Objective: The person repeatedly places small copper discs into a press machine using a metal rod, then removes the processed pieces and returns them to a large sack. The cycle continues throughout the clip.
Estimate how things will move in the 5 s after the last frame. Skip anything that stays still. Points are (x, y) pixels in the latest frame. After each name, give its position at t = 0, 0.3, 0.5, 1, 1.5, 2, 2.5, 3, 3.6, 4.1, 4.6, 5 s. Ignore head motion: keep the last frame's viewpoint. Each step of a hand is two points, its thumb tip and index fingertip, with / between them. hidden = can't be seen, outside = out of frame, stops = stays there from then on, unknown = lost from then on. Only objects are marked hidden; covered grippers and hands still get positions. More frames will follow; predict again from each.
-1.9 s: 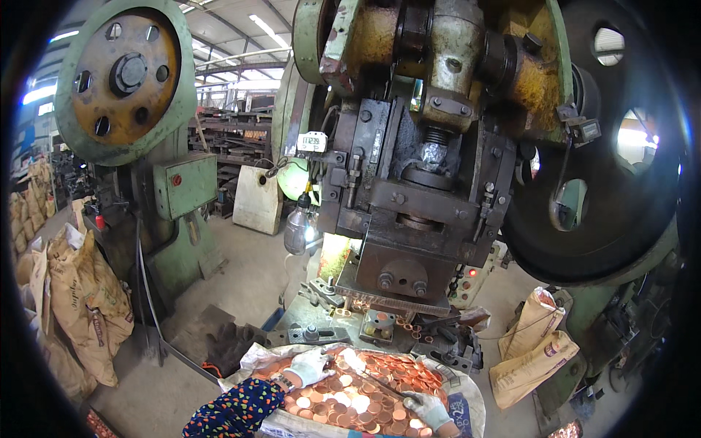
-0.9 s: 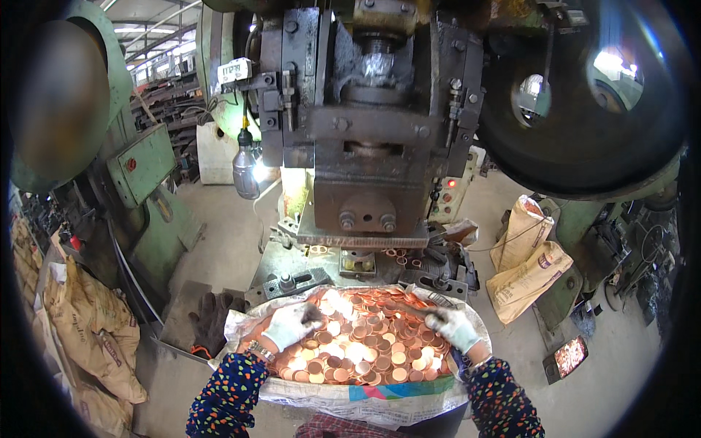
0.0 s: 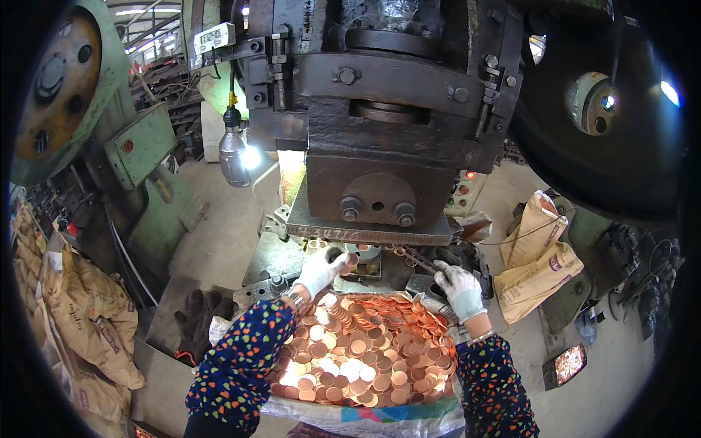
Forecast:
metal tongs: (421, 262) (413, 266) (396, 266) (399, 266) (388, 321) (381, 340) (375, 344) (401, 323) (415, 260) (413, 264) (397, 268) (399, 337)
copper disc: (352, 261) (356, 254) (357, 253) (360, 251) (363, 248) (363, 248) (363, 248) (363, 248) hidden hidden hidden hidden
left hand: (348, 258)/(342, 261) (359, 248)/(343, 249) (342, 248)/(334, 250) (330, 339)/(332, 326) (335, 347)/(339, 339) (337, 346)/(341, 341) (337, 340)/(343, 329) (323, 328)/(326, 320) (341, 251)/(337, 246) (357, 247)/(341, 246) (358, 253)/(353, 249) (257, 349)/(248, 340)
right hand: (438, 275)/(438, 263) (435, 282)/(435, 271) (423, 283)/(421, 269) (422, 289)/(423, 274) (411, 336)/(411, 324) (408, 360)/(409, 345) (400, 373)/(392, 356) (417, 341)/(414, 326) (425, 274)/(426, 260) (426, 285)/(427, 267) (423, 289)/(423, 275) (424, 351)/(422, 339)

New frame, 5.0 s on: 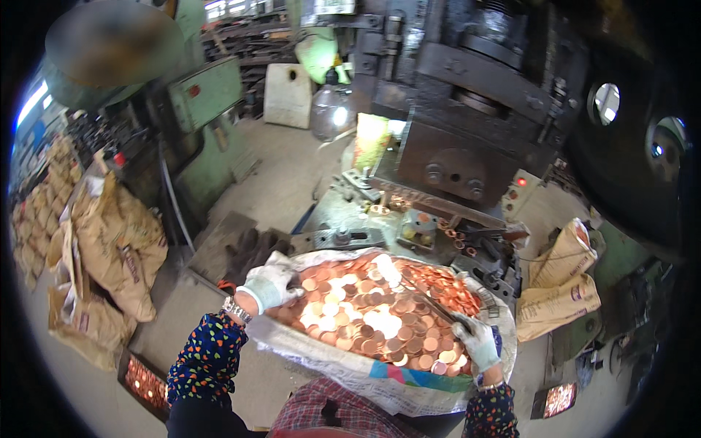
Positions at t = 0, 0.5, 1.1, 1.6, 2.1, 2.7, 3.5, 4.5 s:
metal tongs: (436, 308) (417, 318) (421, 326) (454, 257) (471, 238) (453, 245) (408, 303) (415, 298)
copper disc: hidden hidden hidden hidden (398, 224) (417, 221) (421, 219) hidden
left hand: (304, 293)/(296, 284) (323, 304)/(325, 288) (297, 289)/(290, 281) (330, 296)/(330, 287) (394, 224)/(391, 218) (421, 221)/(411, 218) (361, 293)/(362, 281) (362, 283)/(371, 263)
right hand: (455, 325)/(455, 315) (442, 341)/(443, 329) (442, 348)/(441, 335) (476, 281)/(478, 269) (479, 249)/(480, 239) (474, 265)/(474, 255) (427, 325)/(427, 313) (429, 318)/(429, 310)

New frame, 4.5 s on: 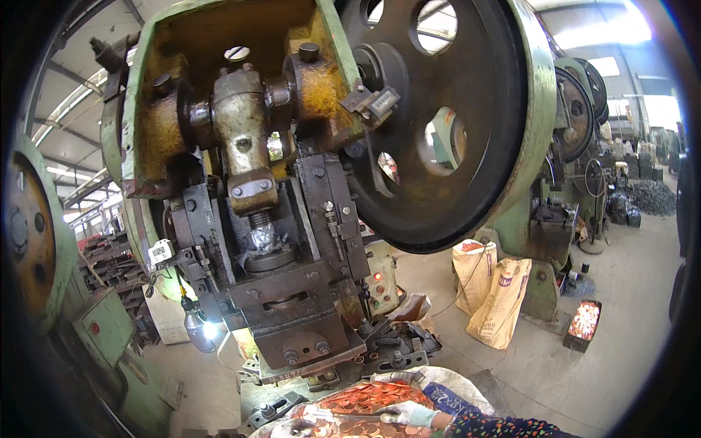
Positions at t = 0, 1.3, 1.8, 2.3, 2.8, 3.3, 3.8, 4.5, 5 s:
metal tongs: (359, 414) (357, 362) (348, 373) (363, 418) (363, 419) (355, 422) (359, 371) (355, 361) (351, 372)
copper disc: hidden hidden hidden hidden hidden hidden (302, 402) (318, 366) (318, 365)
left hand: (311, 431)/(306, 415) (317, 366)/(307, 371) (317, 384)/(312, 381) (334, 434)/(328, 426) (325, 427)/(323, 422) (313, 423)/(306, 410) (299, 405)/(295, 400) (317, 368)/(306, 377) (316, 378)/(311, 378)
right hand: (381, 418)/(380, 413) (383, 365)/(380, 357) (376, 376)/(373, 369) (392, 420)/(388, 415) (389, 422)/(384, 415) (383, 424)/(380, 418) (386, 372)/(381, 365) (380, 362)/(377, 355) (376, 374)/(374, 368)

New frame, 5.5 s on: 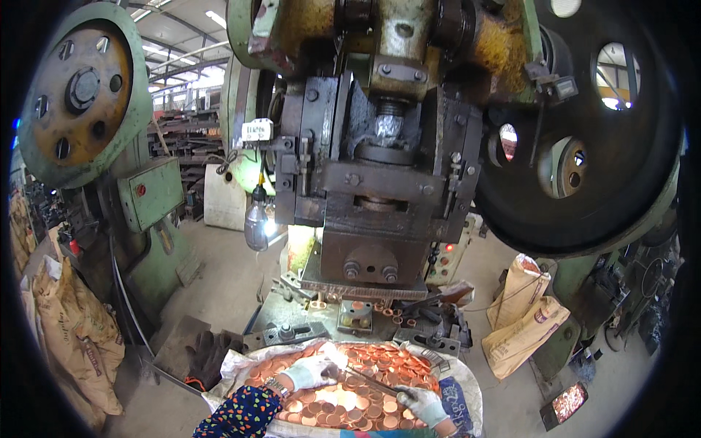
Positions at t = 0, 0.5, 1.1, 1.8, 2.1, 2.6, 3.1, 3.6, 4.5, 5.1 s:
metal tongs: (376, 382) (376, 382) (376, 382) (388, 317) (404, 312) (398, 323) (394, 321) (390, 319) (376, 315) (385, 318)
copper disc: hidden hidden hidden hidden (333, 347) (355, 307) (354, 308) (356, 308) (344, 312) (349, 309)
left hand: (335, 381)/(335, 373) (331, 386)/(333, 369) (326, 387)/(331, 369) (323, 377)/(329, 367) (331, 348)/(331, 342) (348, 304)/(338, 304) (350, 306)/(337, 299) (348, 309)/(336, 303) (336, 316)/(334, 316) (318, 369)/(318, 365)
right hand: (398, 397)/(398, 389) (399, 397)/(398, 389) (401, 395)/(401, 387) (413, 333)/(413, 321) (419, 321)/(418, 312) (421, 337)/(421, 328) (418, 336)/(415, 328) (410, 331)/(410, 322) (402, 340)/(395, 321) (408, 338)/(407, 320)

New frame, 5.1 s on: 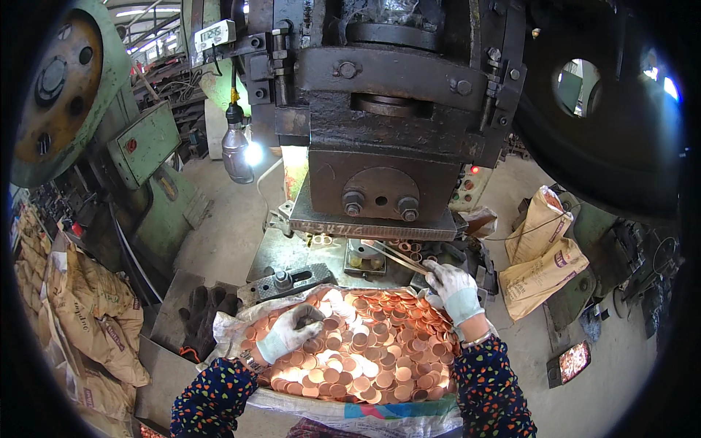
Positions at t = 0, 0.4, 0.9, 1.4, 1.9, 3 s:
metal tongs: (401, 258) (401, 259) (382, 317) (362, 349) (337, 339) (359, 360)
left hand: (320, 326)/(321, 320) (324, 326)/(324, 319) (328, 329)/(333, 321) (330, 344)/(337, 337) (325, 332)/(334, 326) (345, 333)/(350, 325)
right hand: (428, 284)/(427, 262) (427, 284)/(425, 264) (409, 328)/(405, 318) (380, 363)/(381, 338) unknown

